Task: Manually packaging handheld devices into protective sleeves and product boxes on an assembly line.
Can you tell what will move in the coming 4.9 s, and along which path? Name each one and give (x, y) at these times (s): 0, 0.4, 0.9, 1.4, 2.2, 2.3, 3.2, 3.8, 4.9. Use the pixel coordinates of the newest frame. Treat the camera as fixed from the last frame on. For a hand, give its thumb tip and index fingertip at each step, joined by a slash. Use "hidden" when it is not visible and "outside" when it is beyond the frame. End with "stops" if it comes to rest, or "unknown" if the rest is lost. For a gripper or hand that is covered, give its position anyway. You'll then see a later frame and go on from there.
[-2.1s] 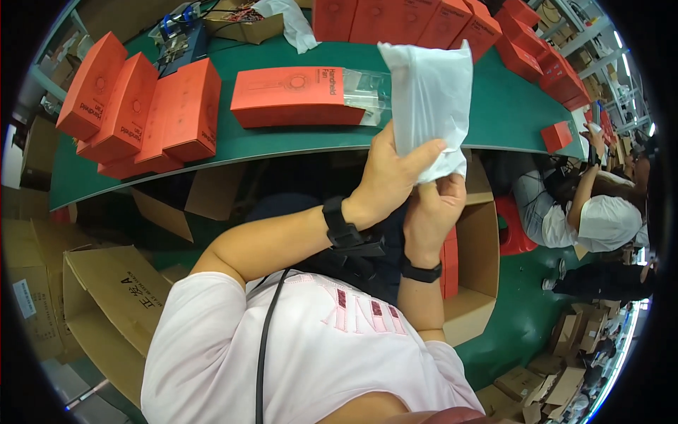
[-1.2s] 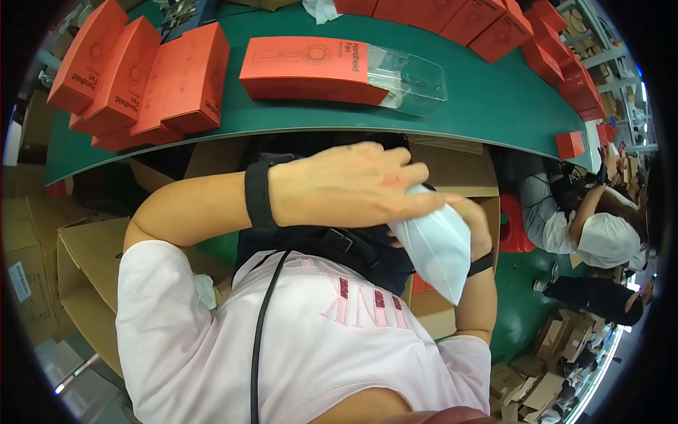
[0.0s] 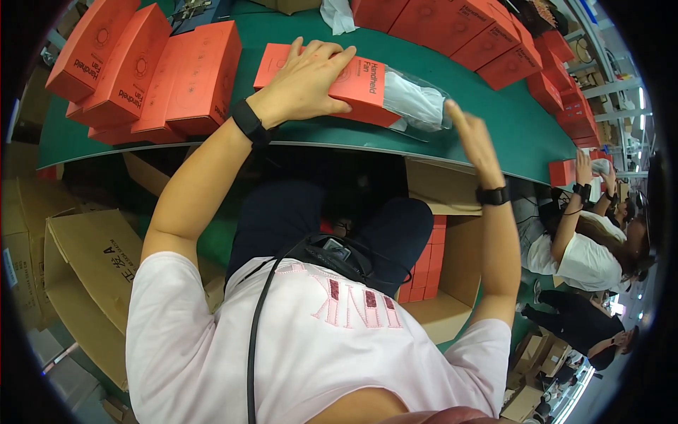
handheld fan in white sleeve: (413, 101) (465, 44) hidden hidden hidden hidden hidden hidden hidden
red Handheld Fan box: (326, 82) (446, 80) (432, 88) (403, 95) (515, 84) (504, 76) (506, 93) stops
clear plastic tray: (417, 104) (494, 54) (410, 87) hidden hidden hidden hidden hidden hidden
red Handheld Fan box: hidden hidden hidden hidden hidden hidden (241, 92) (371, 105) (358, 135)
left hand: (346, 112)/(353, 49) (451, 127)/(423, 16) (443, 119)/(433, 62) (434, 133)/(396, 60) (295, 185)/(294, 165) (296, 195)/(296, 178) (254, 193)/(223, 152) (380, 138)/(424, 91) (363, 161)/(405, 108)
right hand: (450, 100)/(452, 101) (493, 112)/(516, 56) (454, 86)/(495, 61) (423, 98)/(426, 67) (528, 92)/(536, 52) (524, 91)/(533, 51) (306, 96)/(320, 52) (443, 154)/(439, 142) (437, 160)/(438, 126)

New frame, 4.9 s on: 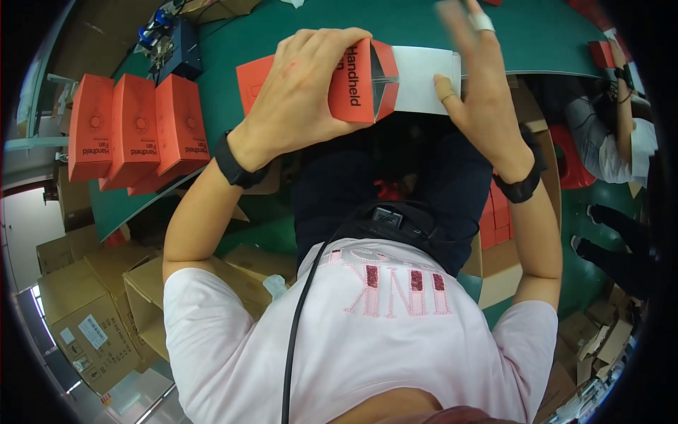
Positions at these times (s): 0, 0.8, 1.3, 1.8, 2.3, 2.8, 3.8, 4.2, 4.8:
red Handheld Fan box: (312, 85) (321, 78) (309, 69) (288, 60) (285, 60) (283, 58) (295, 70) stops
clear plastic tray: (381, 79) (403, 65) (374, 48) (362, 37) (363, 40) (407, 11) stops
handheld fan in white sleeve: hidden hidden hidden (376, 38) (380, 36) (382, 22) outside (386, 22) (412, 52)
left hand: (366, 108)/(371, 34) (366, 116)/(377, 34) (362, 101)/(364, 26) (353, 70)/(337, 11) (363, 60)/(341, 12) (365, 57)/(349, 12) outside outside outside
right hand: (447, 76)/(428, 38) (390, 60)/(389, 52) (372, 50)/(374, 45) (396, 22)/(394, 11) (381, 26)/(378, 19) outside (497, 1)/outside (431, 59)/(414, 40) (443, 96)/(420, 96)

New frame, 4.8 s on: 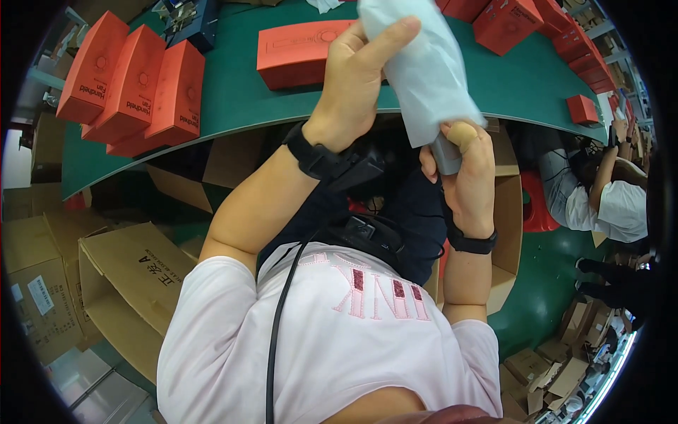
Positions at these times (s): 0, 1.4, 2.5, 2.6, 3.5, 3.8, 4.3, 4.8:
handheld fan in white sleeve: (427, 79) (428, 93) (449, 120) (449, 126) (448, 136) (449, 139) (482, 144) (509, 154)
left hand: (378, 5)/(399, 9) outside (445, 25)/(465, 37) (455, 38)/(472, 50) (450, 50)/(471, 61) (453, 48)/(475, 62) (479, 62)/(493, 73) (519, 81)/(527, 95)
right hand: (444, 122)/(422, 119) (449, 146)/(421, 112) (460, 165)/(424, 143) (455, 171)/(422, 152) (449, 180)/(425, 159) (445, 180)/(431, 151) (494, 186)/(493, 148) (512, 194)/(521, 163)

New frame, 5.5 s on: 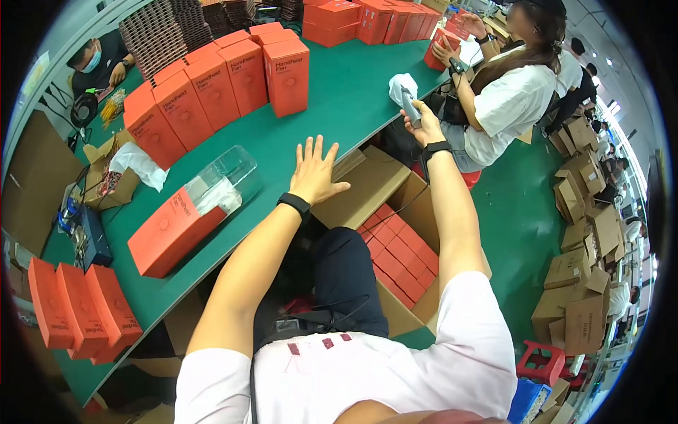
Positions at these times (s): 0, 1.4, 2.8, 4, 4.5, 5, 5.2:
handheld fan in white sleeve: (405, 95) (387, 71) stops
handheld fan in white sleeve: (139, 164) (139, 164) (139, 164) (136, 150) (173, 260) (321, 311) (303, 316)
left hand: (344, 187)/(334, 143) (345, 205)/(331, 146) (151, 317)/(126, 299) (168, 321)/(125, 305) (156, 245)/(178, 217) (288, 317)/(290, 292) (276, 305)/(275, 292)
right hand: (412, 99)/(407, 103) (405, 80)/(408, 83) (245, 159)/(272, 124) (147, 164)/(153, 147) (210, 283)/(203, 250) (301, 288)/(292, 289) (294, 334)/(274, 305)

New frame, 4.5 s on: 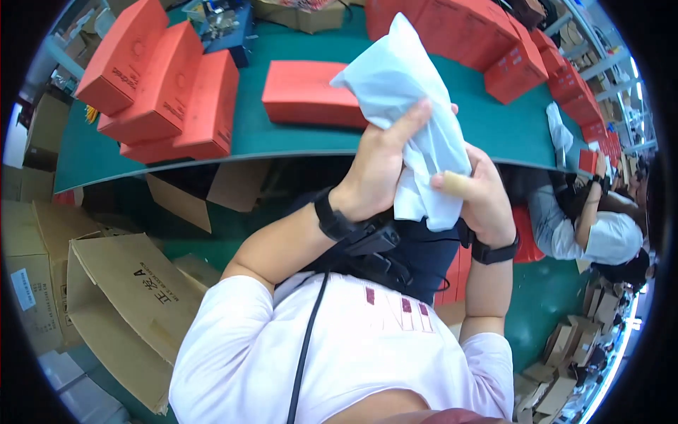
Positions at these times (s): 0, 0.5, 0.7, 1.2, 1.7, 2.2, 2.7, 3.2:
handheld fan in white sleeve: (413, 122) (459, 261) (445, 255) (423, 101) (438, 108) (401, 103) (403, 108) (403, 108)
left hand: (420, 97)/(439, 95) (427, 247)/(455, 228) (419, 229)/(431, 219) (356, 119)/(366, 59) (343, 124)/(356, 75) (351, 125)/(363, 75) (354, 128)/(364, 78) (336, 120)/(337, 58)
right hand: (434, 172)/(423, 138) (450, 232)/(432, 226) (429, 265)/(423, 229) (433, 115)/(426, 96) (463, 114)/(448, 87) (428, 113)/(407, 89) (418, 115)/(417, 80) (437, 135)/(452, 99)

